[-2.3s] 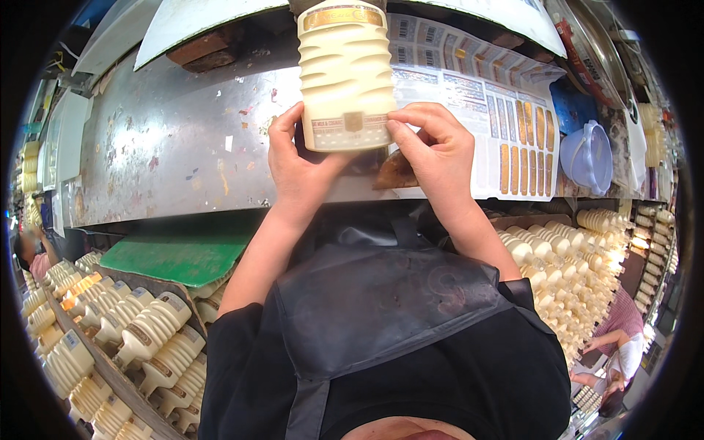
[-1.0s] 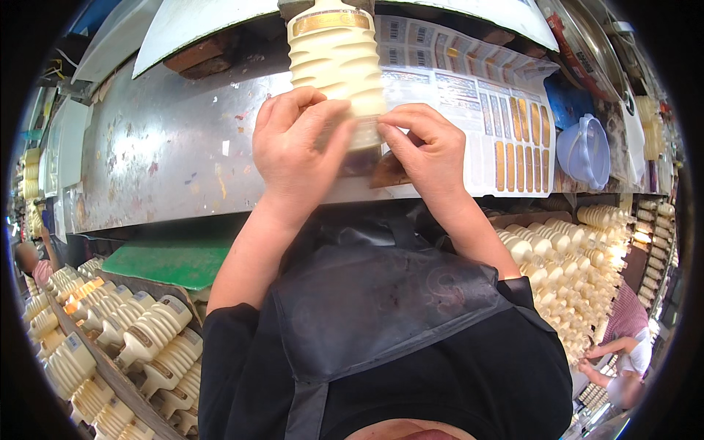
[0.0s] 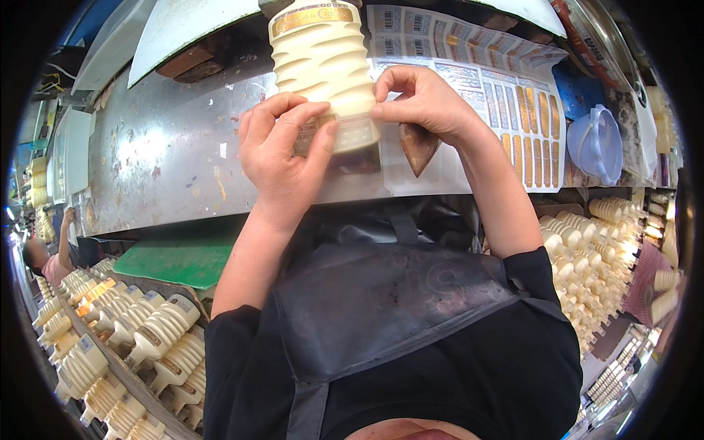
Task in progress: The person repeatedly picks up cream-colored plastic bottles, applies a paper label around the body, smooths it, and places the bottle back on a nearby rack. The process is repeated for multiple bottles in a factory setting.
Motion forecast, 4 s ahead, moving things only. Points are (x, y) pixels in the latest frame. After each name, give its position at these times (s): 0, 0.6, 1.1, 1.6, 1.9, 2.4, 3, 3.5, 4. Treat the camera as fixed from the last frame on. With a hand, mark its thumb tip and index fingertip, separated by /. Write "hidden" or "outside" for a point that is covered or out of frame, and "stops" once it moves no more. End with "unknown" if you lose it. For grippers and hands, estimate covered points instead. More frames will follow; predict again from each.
brown flat scraper: (418, 147) (421, 142) (400, 156) (387, 177) (384, 178) (386, 180) (392, 177) (394, 176) (401, 184)
left hand: (326, 124)/(320, 107) (327, 126)/(319, 107) (320, 122)/(316, 107) (311, 121)/(318, 109) (315, 128)/(316, 114) (323, 124)/(322, 102) (297, 131)/(291, 109) (317, 122)/(277, 87) (323, 125)/(274, 90)
right hand: (372, 116)/(380, 103) (372, 116)/(383, 106) (368, 118)/(377, 104) (374, 124)/(375, 115) (377, 123)/(381, 122) (381, 124)/(384, 122) (386, 115)/(387, 108) (379, 100)/(374, 91) (369, 102)/(364, 97)

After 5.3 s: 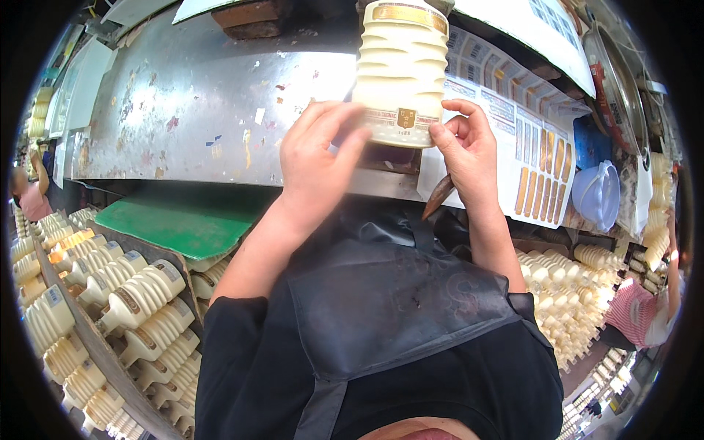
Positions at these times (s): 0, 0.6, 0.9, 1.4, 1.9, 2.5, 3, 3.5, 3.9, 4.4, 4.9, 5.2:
clear label with gold crest: (405, 119) (406, 120) (406, 120) (404, 119) (401, 119) (401, 119) (398, 117) (397, 118) (419, 128) (428, 167) (428, 146) (434, 155)
brown flat scraper: (438, 196) (436, 194) (435, 193) (434, 192) (432, 192) (431, 193) (430, 193) (434, 194) (443, 224) (447, 217) (466, 197) (482, 204)
left hand: (360, 130)/(357, 107) (364, 132)/(361, 107) (363, 132)/(361, 109) (356, 125)/(356, 112) (362, 119)/(355, 108) (364, 116)/(351, 91) (352, 103)/(339, 77) (364, 114)/(344, 76) (385, 140)/(391, 99) (420, 160)/(422, 113) (412, 130)/(401, 83) (420, 134)/(415, 82)

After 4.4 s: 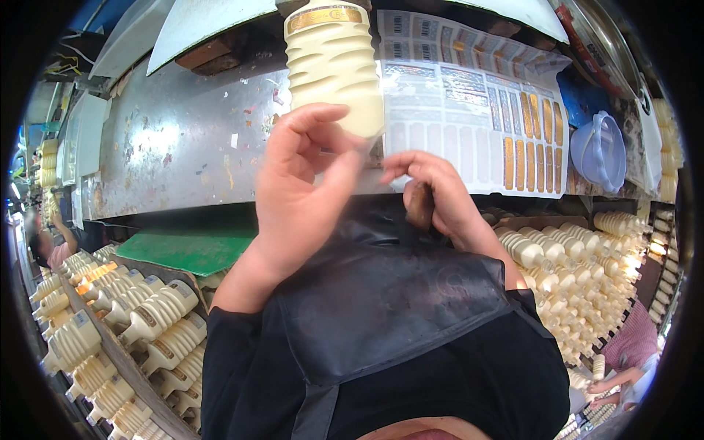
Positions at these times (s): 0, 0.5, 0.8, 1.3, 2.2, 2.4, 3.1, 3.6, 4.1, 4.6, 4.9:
clear label with gold crest: (361, 159) (366, 138) (370, 146) (484, 111) (521, 108) (529, 107) (352, 113) (345, 113) (343, 116) stops
brown flat scraper: (420, 206) (428, 181) (443, 186) (532, 178) (618, 175) (561, 168) (411, 168) (397, 171) (403, 169) (401, 160) (399, 171)
left hand: (352, 155)/(340, 109) (330, 128)/(317, 86) (337, 130)/(326, 81) (317, 121)/(305, 84) (313, 124)/(303, 91) (302, 121)/(302, 90) (321, 108)/(297, 91) (339, 120)/(292, 92) stops
right hand: (408, 168)/(388, 173) (399, 124)/(384, 106) (402, 142)/(387, 133) (528, 126)/(522, 113) (619, 137)/(624, 141) (551, 107)/(551, 106) (393, 107)/(391, 106) (374, 119)/(384, 117) (380, 114)/(390, 97) (381, 97)/(379, 93) (384, 100)/(376, 95)

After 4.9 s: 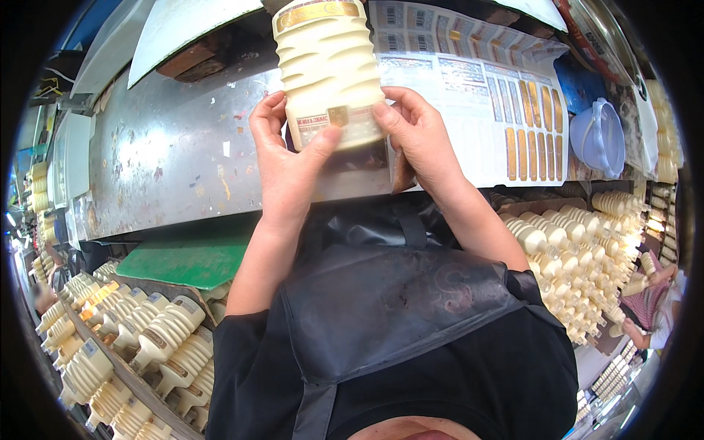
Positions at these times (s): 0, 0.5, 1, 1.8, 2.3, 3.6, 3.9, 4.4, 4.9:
clear label with gold crest: (338, 118) (338, 118) (347, 115) (349, 115) (350, 117) (320, 120) (317, 121) (336, 118) (340, 117)
brown flat scraper: (403, 170) (409, 161) (401, 178) (402, 177) (402, 178) (418, 190) (413, 193) (399, 182) (399, 182)
left hand: (337, 127)/(282, 92) (331, 124)/(283, 92) (307, 118)/(291, 95) (313, 124)/(296, 96) (320, 131)/(297, 95) (322, 142)/(291, 100) (323, 142)/(292, 100) (317, 144)/(291, 100) (307, 124)/(296, 98)
right hand: (383, 97)/(374, 92) (385, 96)/(375, 89) (364, 110)/(375, 87) (372, 109)/(373, 87) (369, 112)/(374, 88) (404, 139)/(377, 92) (401, 139)/(374, 93) (378, 111)/(378, 92) (374, 113)/(380, 91)

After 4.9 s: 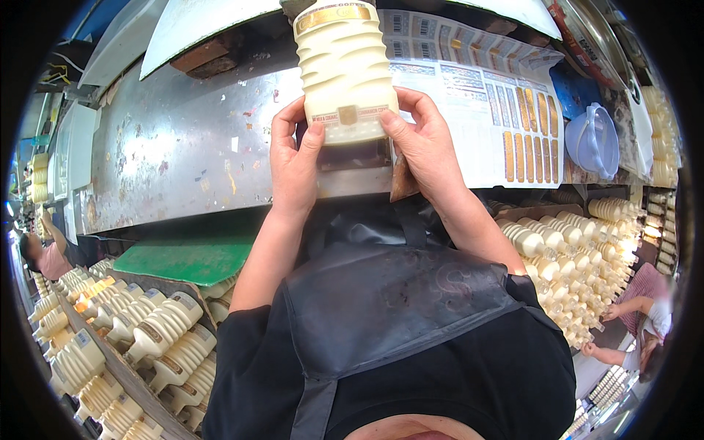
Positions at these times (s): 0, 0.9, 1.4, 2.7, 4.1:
clear label with gold crest: (348, 117) (350, 117) (372, 112) (364, 113) (389, 107)
brown flat scraper: (403, 179) (422, 176) (420, 173) (428, 119) (349, 139)
left hand: (317, 122)/(307, 97) (347, 142)/(310, 99) (344, 139)/(312, 97) (331, 127)/(312, 97) (356, 130)/(326, 96)
right hand: (380, 113)/(386, 94) (412, 110)/(395, 101) (387, 113)/(395, 89) (435, 84)/(424, 80) (365, 180)/(341, 161)

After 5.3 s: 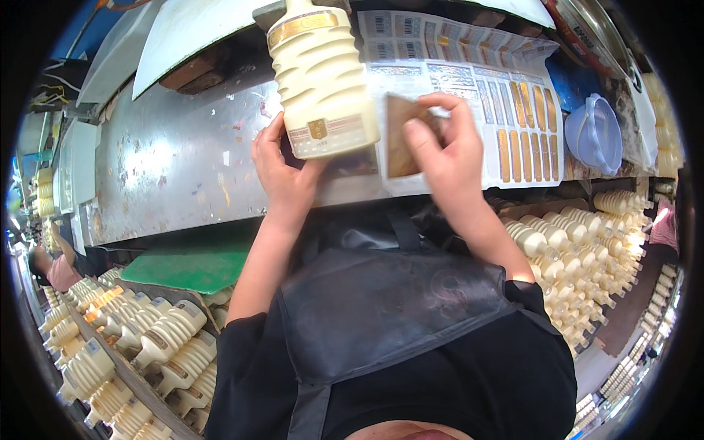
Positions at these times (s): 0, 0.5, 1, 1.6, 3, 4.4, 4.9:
cream ribbed bottle: (320, 81) (320, 81) (321, 76) (330, 76) (338, 75) (328, 78) (326, 80)
clear label with gold crest: (319, 131) (313, 131) (307, 132) (324, 128) (358, 117) (343, 124) (335, 127)
brown flat scraper: (409, 135) (415, 124) (390, 183) (407, 180) (385, 205) (380, 129) (401, 118)
left hand: (332, 148)/(284, 114) (328, 145)/(288, 114) (327, 146)/(295, 113) (335, 146)/(300, 112) (324, 154)/(302, 126) (325, 129)/(292, 99) (294, 133)/(296, 102)
right hand: (410, 125)/(416, 107) (421, 110)/(420, 101) (371, 127)/(368, 111) (383, 128)/(375, 103) (397, 163)/(401, 111) (383, 125)/(389, 95) (405, 109)/(414, 86)

